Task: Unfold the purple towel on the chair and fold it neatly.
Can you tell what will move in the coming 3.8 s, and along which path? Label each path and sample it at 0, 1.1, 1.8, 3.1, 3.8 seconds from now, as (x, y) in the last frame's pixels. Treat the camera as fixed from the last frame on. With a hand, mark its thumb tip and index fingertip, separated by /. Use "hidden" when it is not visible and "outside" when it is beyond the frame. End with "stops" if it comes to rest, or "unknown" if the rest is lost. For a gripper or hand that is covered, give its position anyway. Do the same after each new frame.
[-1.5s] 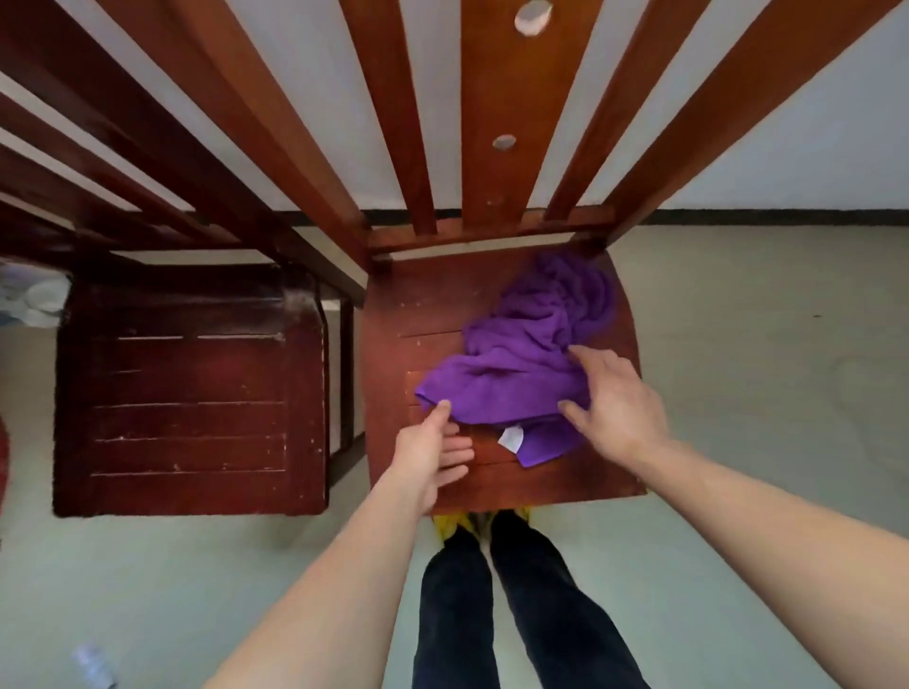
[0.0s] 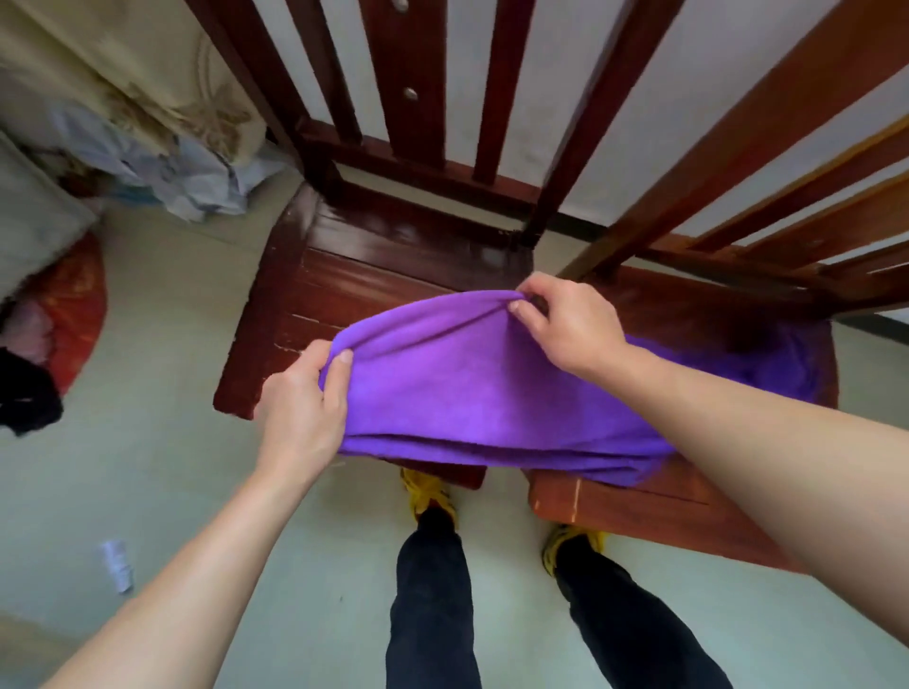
purple towel: (525, 395) (477, 342) (486, 339) (548, 383) (554, 364)
left hand: (339, 352)/(334, 380) (265, 408)/(251, 410) (444, 376)/(443, 361) (670, 536)/(662, 516) (709, 363)/(695, 321)
right hand: (512, 297)/(517, 298) (380, 322)/(357, 283) (577, 401)/(577, 366) (746, 416)/(776, 426) (829, 326)/(842, 332)

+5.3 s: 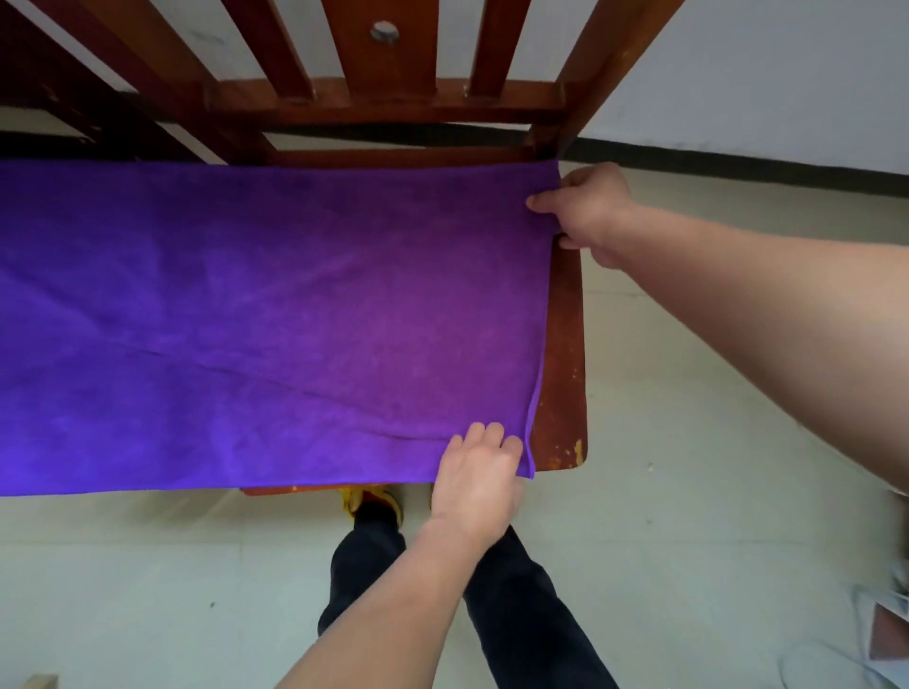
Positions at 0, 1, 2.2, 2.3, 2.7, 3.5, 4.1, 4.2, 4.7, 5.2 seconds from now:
purple towel: (227, 324) outside outside outside outside outside outside outside outside outside
left hand: (503, 501)/(505, 485) outside outside outside outside outside outside outside outside outside
right hand: (525, 196)/(543, 195) outside outside outside (55, 182)/(87, 175) (111, 313)/(174, 317) (147, 474)/(155, 492) (128, 515)/(143, 530) (14, 552)/outside (104, 347)/(66, 356)

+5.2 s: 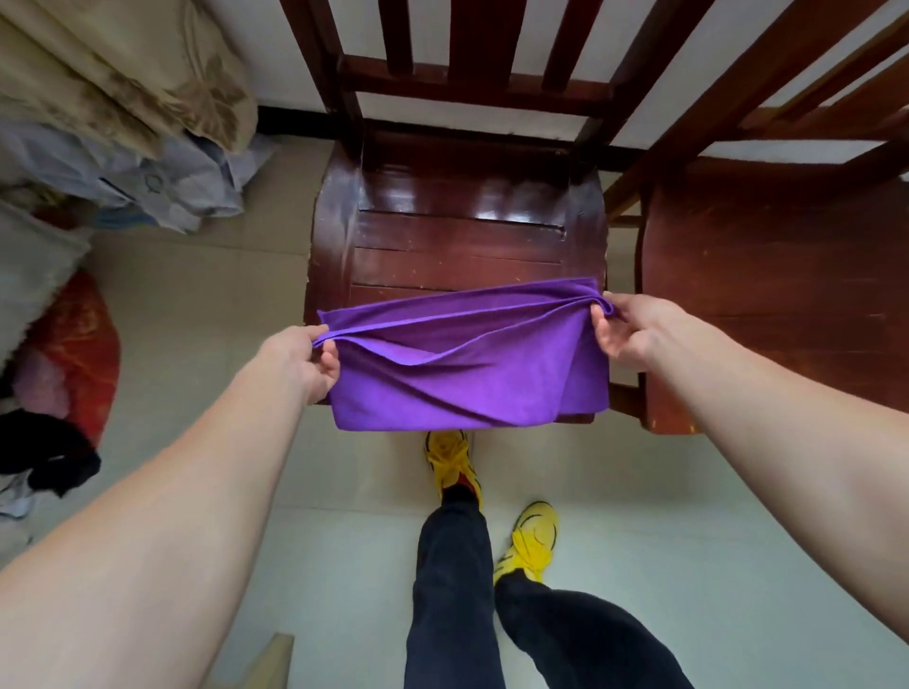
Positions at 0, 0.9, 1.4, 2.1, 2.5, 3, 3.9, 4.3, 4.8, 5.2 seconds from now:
purple towel: (466, 361) (461, 336) (462, 314) (462, 311) (468, 313) (474, 328) (479, 309) (445, 326) (450, 331) (443, 333)
left hand: (329, 334)/(326, 336) (331, 323)/(329, 321) (367, 309)/(341, 309) (395, 361)/(384, 360) (396, 389)/(386, 374) (387, 396)/(376, 407) (364, 344)/(342, 322) (280, 394)/(268, 381) (408, 337)/(394, 289) (428, 388)/(399, 301)
right hand: (602, 299)/(601, 300) (571, 257)/(571, 253) (577, 245)/(598, 244) (599, 335)/(607, 333) (617, 306)/(624, 306) (582, 330)/(604, 330) (514, 288)/(540, 258) (377, 379)/(390, 332) (479, 233)/(478, 215) (509, 360)/(514, 353)

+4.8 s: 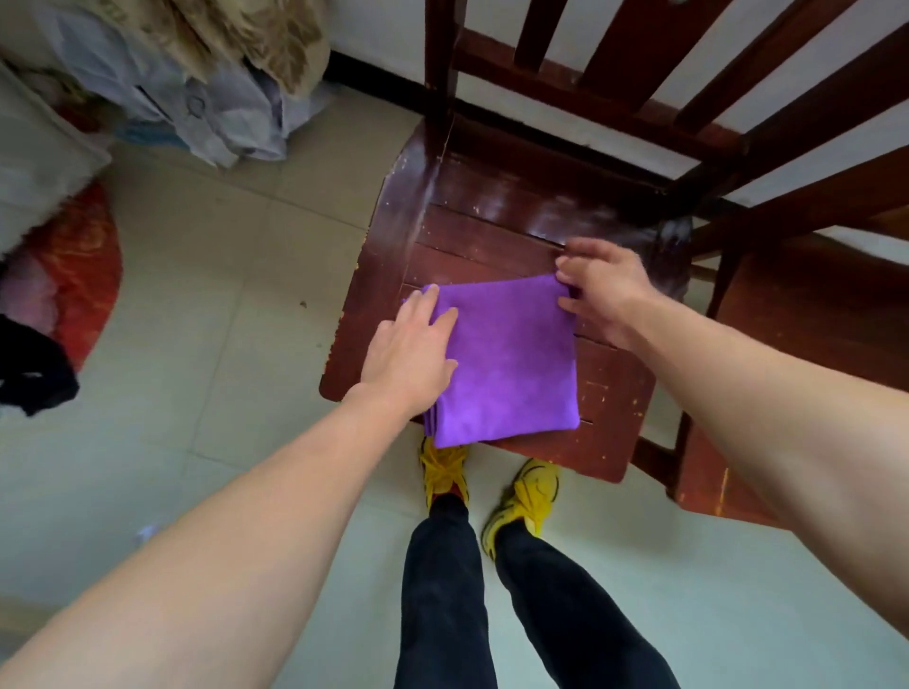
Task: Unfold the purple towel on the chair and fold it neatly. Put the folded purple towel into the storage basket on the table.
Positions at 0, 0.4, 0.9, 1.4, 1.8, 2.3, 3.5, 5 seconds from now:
purple towel: (500, 359) (492, 359) (504, 353) (545, 358) (555, 373) (541, 368) (543, 362) (604, 445)
left hand: (454, 356)/(449, 299) (464, 415)/(453, 314) (498, 353)/(506, 337) (511, 320)/(509, 306) (514, 352)/(546, 318) (504, 369)/(521, 320) (362, 351)/(358, 339) (553, 448)/(563, 406)
right hand: (558, 263)/(560, 242) (554, 404)/(561, 398) (542, 385)/(569, 382) (601, 414)/(602, 392) (584, 425)/(584, 408) (581, 368)/(602, 337) (465, 359)/(475, 310) (632, 473)/(651, 443)

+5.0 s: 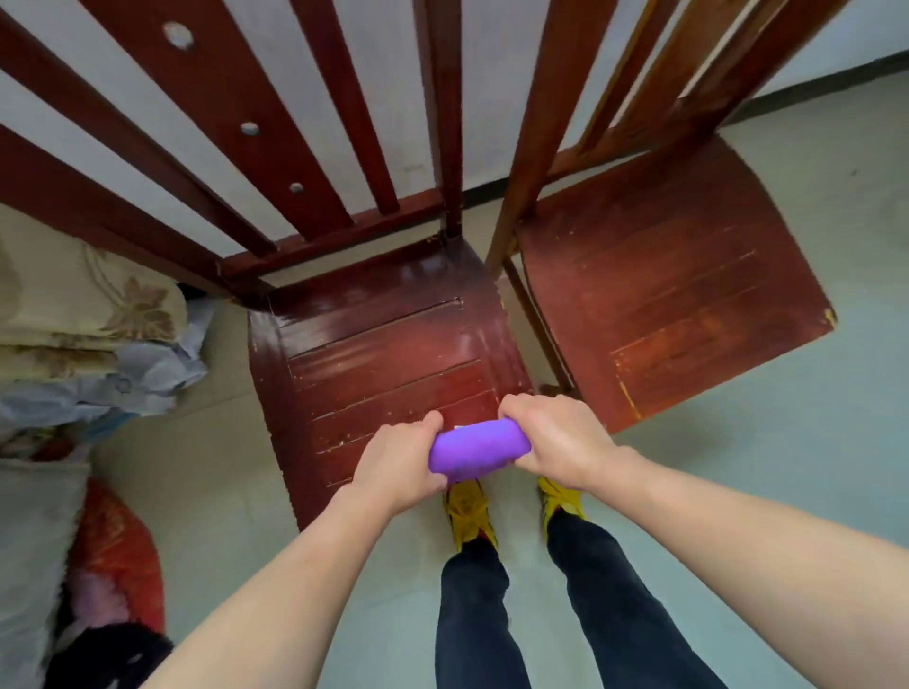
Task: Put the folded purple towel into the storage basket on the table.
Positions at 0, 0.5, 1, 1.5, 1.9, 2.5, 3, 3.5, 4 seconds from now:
purple towel: (479, 448) outside outside hidden hidden hidden hidden hidden hidden
left hand: (446, 475)/(435, 442) outside/(817, 676) outside unknown
right hand: (509, 453)/(509, 424) outside unknown

